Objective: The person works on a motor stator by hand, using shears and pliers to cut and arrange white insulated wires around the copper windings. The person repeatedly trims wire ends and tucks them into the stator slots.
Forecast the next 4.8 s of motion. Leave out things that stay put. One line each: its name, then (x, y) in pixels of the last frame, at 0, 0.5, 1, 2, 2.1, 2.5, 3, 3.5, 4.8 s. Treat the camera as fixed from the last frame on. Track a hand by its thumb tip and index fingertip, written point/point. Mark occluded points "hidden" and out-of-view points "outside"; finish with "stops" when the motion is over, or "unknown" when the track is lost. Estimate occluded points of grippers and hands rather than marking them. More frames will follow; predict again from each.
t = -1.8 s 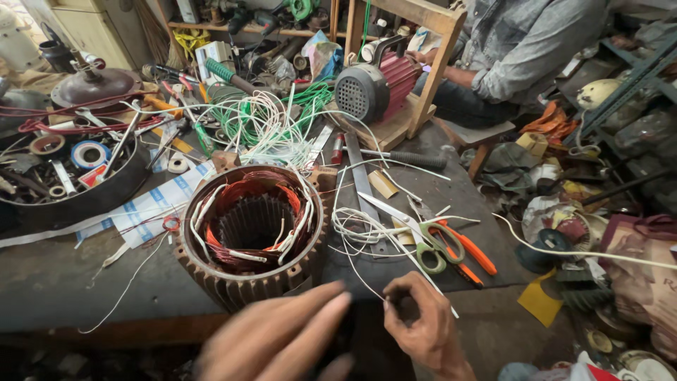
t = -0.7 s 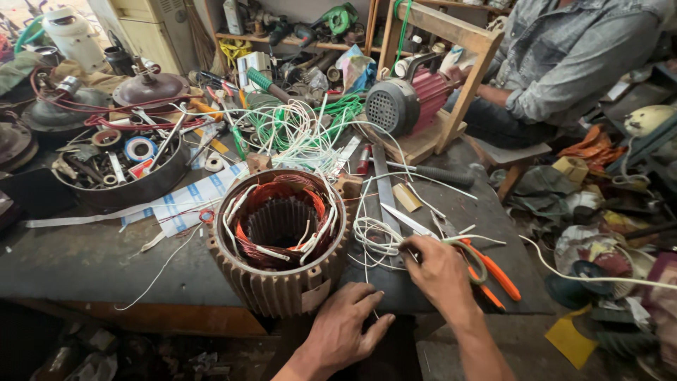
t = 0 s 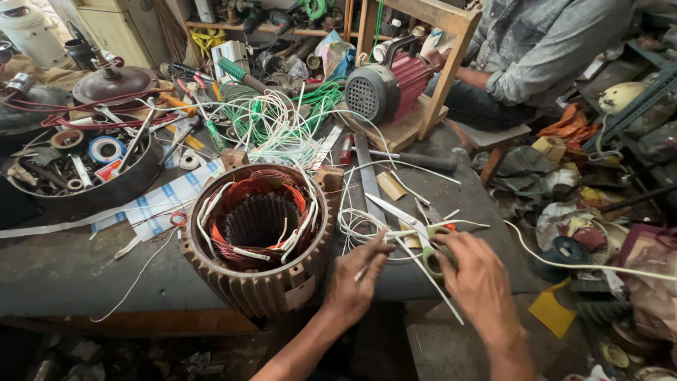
green-handled shears: (422, 232) (444, 241) (401, 314) (390, 290) (390, 291) (421, 259) (389, 250) stops
short white insulation sleeve: (361, 273) (368, 248) (367, 249) (366, 250) (365, 249) (368, 251) (378, 279) (342, 208) (387, 168)
left hand: (382, 257)/(385, 228) (351, 243)/(363, 213) (350, 247)/(358, 210) (352, 247)/(349, 209) (352, 248)/(351, 210) (350, 249)/(358, 212) (375, 287)/(365, 228) (306, 287)/(291, 220) (302, 206)/(322, 143)
right hand: (435, 256)/(434, 236) (447, 278)/(462, 240) (437, 358)/(393, 330) (430, 306)/(382, 295) (423, 315)/(383, 296) (417, 283)/(438, 239) (395, 303)/(386, 275) (338, 219)/(338, 191) (366, 170)/(371, 150)

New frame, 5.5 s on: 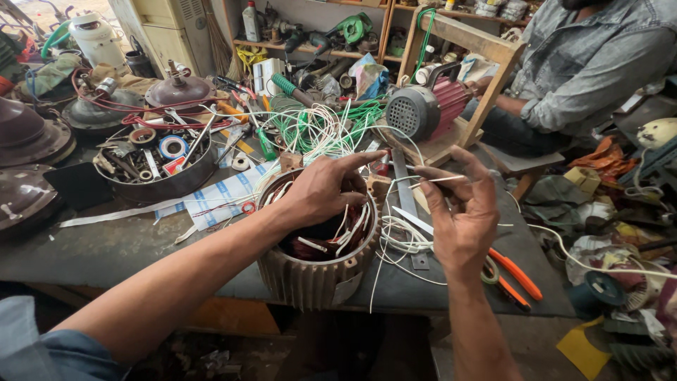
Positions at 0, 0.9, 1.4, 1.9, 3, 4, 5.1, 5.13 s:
short white insulation sleeve: (441, 179) (412, 181) (380, 188) (365, 189) hidden hidden hidden hidden
left hand: (362, 203)/(386, 148) (362, 203)/(385, 147) (355, 188)/(366, 146) (343, 179)/(357, 149) (351, 197)/(370, 144) (357, 191)/(373, 127) (359, 195)/(383, 137) (359, 195)/(383, 137)
right hand: (424, 184)/(454, 151) (398, 193)/(416, 162) (365, 197)/(370, 181) (359, 192)/(357, 179) (360, 181)/(359, 169) (374, 175)/(371, 162) (382, 181)/(382, 169) (384, 183)/(383, 171)

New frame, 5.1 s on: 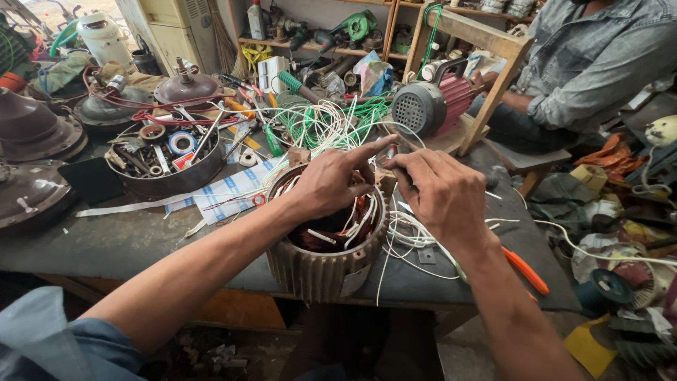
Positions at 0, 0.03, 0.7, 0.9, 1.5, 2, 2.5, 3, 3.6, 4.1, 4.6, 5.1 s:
green-handled shears: (444, 250) (444, 250) (444, 250) (444, 250) (467, 233) (476, 231) (525, 268) (501, 314) (512, 311) (481, 310) (459, 285) (447, 281)
short white insulation sleeve: hidden hidden hidden hidden hidden hidden hidden hidden (429, 223) (415, 239) stops
long white sleeving tube: (483, 295) (483, 295) (483, 295) (483, 295) (483, 295) (483, 295) (483, 295) (483, 295) (473, 294) (463, 286) (455, 280) (452, 281)
left hand: (370, 189)/(395, 131) (370, 189)/(395, 131) (354, 219)/(360, 188) (361, 229)/(374, 192) (393, 264)/(401, 232) (441, 311)/(448, 284) (427, 252)/(429, 226) (409, 199)/(407, 170) (435, 226)/(439, 218) (414, 239)/(416, 223) stops
right hand: (395, 174)/(395, 162) (396, 176)/(396, 164) (394, 216)/(397, 208) (395, 229)/(398, 221) (482, 267)/(482, 247) (475, 262)/(472, 227) (510, 313)/(516, 272) (489, 356)/(494, 314) (537, 356)/(469, 320) (498, 337)/(436, 316) (461, 300)/(421, 285) (467, 296)/(420, 287)

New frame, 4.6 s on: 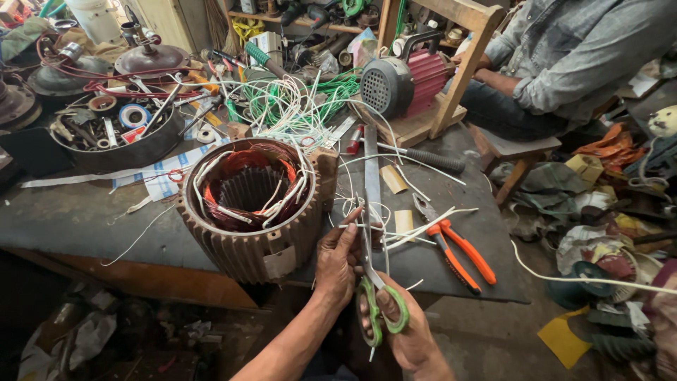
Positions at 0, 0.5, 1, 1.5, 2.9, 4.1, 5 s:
green-handled shears: (371, 275) (367, 271) (360, 279) (366, 266) (366, 269) (370, 233) (370, 233)
short white insulation sleeve: (358, 225) (354, 226) (352, 231) (355, 228) (351, 227) (361, 256) (370, 216)
long white sleeving tube: (385, 270) (383, 270) (382, 272) (383, 266) (380, 265) (380, 294) (371, 294)
left hand: (353, 226)/(360, 210) (349, 224)/(360, 211) (346, 227)/(359, 216) (352, 229)/(365, 225) (352, 226)/(356, 226) (367, 255)/(372, 259) (279, 205)/(258, 156)
right hand: (385, 291)/(358, 273) (394, 287)/(358, 274) (388, 304)/(352, 283) (386, 293)/(360, 267) (371, 292)/(363, 268) (383, 262)/(381, 233) (360, 229)/(368, 201)

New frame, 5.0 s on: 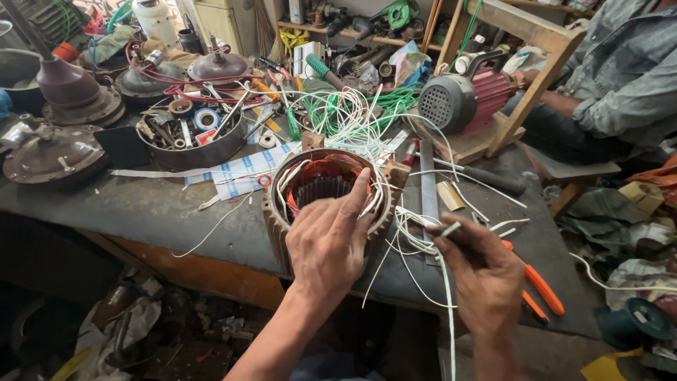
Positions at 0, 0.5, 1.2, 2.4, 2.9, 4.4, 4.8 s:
short white insulation sleeve: (450, 230) (413, 202) (401, 208) (361, 214) (359, 211) hidden hidden
left hand: (371, 212)/(366, 165) (372, 218)/(366, 182) (368, 221)/(364, 183) (341, 229)/(323, 183) (336, 228)/(314, 180) (378, 200)/(411, 157) (376, 206)/(412, 157)
right hand: (439, 241)/(448, 214) (402, 212)/(423, 177) (394, 219)/(411, 190) (354, 219)/(366, 192) (350, 219)/(351, 208) (392, 202)/(391, 195) (402, 201)/(400, 202)

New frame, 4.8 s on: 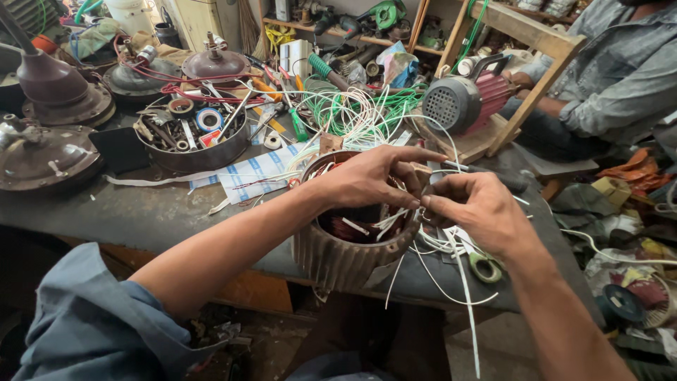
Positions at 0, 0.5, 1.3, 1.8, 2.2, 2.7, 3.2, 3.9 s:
left hand: (412, 208)/(445, 159) (413, 207)/(446, 153) (409, 207)/(444, 144) (411, 202)/(435, 143) (413, 200)/(433, 139) (415, 200)/(432, 135) stops

